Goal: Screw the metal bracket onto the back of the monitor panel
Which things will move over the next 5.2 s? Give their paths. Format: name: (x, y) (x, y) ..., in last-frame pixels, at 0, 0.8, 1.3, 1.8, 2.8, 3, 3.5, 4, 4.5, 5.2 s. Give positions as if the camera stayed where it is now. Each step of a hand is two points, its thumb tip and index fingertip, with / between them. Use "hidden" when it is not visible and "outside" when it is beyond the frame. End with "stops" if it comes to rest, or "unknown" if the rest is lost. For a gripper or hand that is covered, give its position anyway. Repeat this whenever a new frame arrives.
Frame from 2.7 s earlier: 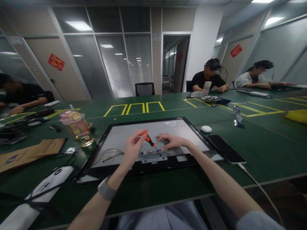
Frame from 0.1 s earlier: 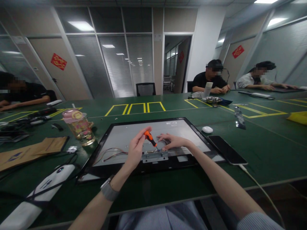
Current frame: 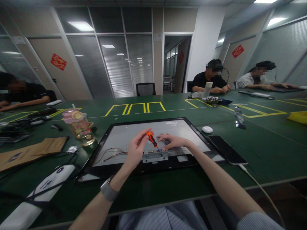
orange and black screwdriver: (152, 139) (151, 139) (141, 137) (143, 137) (140, 139) (140, 140) (140, 137) (142, 137) (140, 138) (139, 139)
left hand: (148, 136)/(151, 130) (150, 138)/(149, 127) (144, 135)/(141, 129) (145, 136)/(144, 130) (135, 131)/(142, 129) (139, 131)/(141, 132) (137, 130)/(142, 127) (139, 132)/(143, 125) (135, 132)/(141, 126) (134, 132)/(140, 129)

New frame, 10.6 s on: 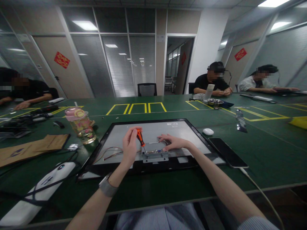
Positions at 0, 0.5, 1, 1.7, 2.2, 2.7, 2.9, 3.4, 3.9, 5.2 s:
orange and black screwdriver: (141, 138) (140, 138) (140, 138) (142, 138) (144, 138) (150, 140) (151, 141) (154, 141) (153, 139) (151, 139)
left hand: (136, 130)/(141, 130) (136, 130)/(142, 128) (136, 129)/(142, 129) (144, 133)/(144, 128) (142, 133)/(145, 127) (149, 137)/(146, 132) (150, 138)/(147, 133) (153, 140)/(155, 134) (149, 137)/(154, 132) (147, 135)/(150, 129)

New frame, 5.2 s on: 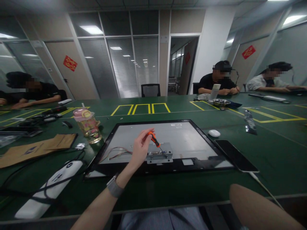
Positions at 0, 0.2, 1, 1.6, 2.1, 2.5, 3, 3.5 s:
small white tissue wad: hidden hidden hidden (190, 169) (184, 158) (181, 159) stops

